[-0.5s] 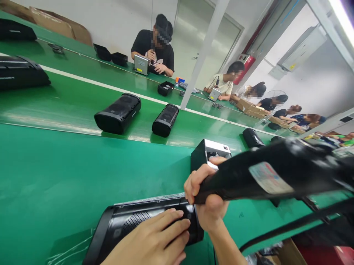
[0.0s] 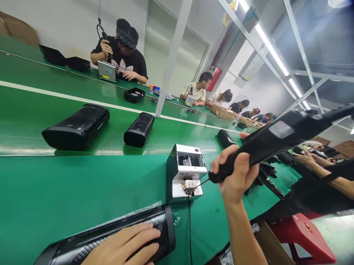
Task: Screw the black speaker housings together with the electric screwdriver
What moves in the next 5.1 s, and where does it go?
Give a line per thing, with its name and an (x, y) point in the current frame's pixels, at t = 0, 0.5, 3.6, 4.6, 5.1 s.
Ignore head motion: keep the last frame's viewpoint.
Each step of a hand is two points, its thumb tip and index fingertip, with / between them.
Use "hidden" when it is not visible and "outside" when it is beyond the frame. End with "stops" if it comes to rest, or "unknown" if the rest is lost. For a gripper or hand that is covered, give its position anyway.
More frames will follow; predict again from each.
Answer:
black electric screwdriver: (265, 144) (258, 162) (262, 152) hidden (34, 179)
black speaker housing: (108, 254) (109, 253) hidden hidden (103, 247)
right hand: (242, 147)/(238, 143) (253, 164)/(237, 147) (252, 152)/(229, 150) unknown

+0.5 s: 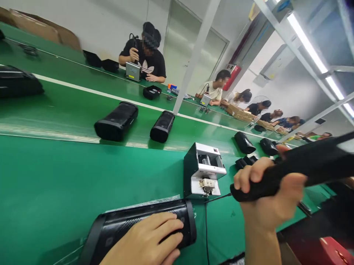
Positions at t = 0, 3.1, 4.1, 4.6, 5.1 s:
black electric screwdriver: (299, 169) (312, 159) (117, 120) (116, 161) (129, 138)
black speaker housing: (141, 232) hidden hidden (131, 227) (137, 235)
right hand: (295, 170)/(271, 152) (301, 157)/(266, 154) (58, 143)/(109, 118) (21, 218)/(70, 177) unknown

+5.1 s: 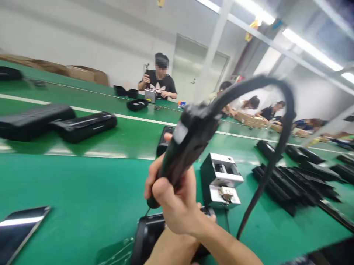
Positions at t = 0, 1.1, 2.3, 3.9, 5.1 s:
black electric screwdriver: (180, 151) (334, 175) (310, 211) (326, 178) hidden
black speaker housing: (169, 237) (165, 225) (167, 230) (167, 227) (173, 225)
left hand: (206, 251)/(208, 224) (183, 230)/(208, 206) (185, 232)/(209, 207) (186, 229)/(209, 207) (205, 237)/(210, 207)
right hand: (158, 171)/(164, 169) (317, 176)/(298, 161) (344, 217)/(315, 184) (281, 169)/(292, 182) unknown

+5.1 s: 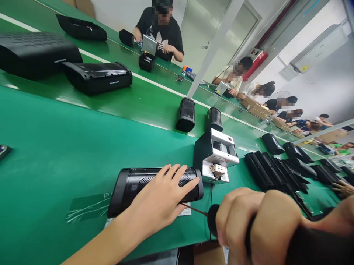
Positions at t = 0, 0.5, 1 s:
left hand: (186, 203)/(196, 180) (185, 205)/(197, 181) (168, 190)/(182, 175)

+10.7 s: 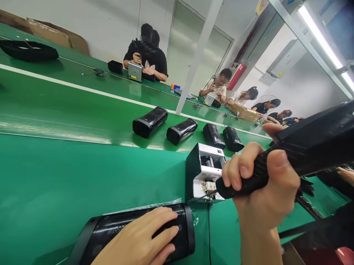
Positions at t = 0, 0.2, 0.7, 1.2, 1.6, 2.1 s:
black electric screwdriver: (299, 151) (297, 149) (256, 180) (256, 171) (342, 151) (314, 177)
right hand: (268, 143)/(259, 144) (265, 144)/(260, 132) (203, 177)/(212, 168) (200, 179)/(203, 170) (291, 147)/(294, 151) (271, 168)/(278, 155)

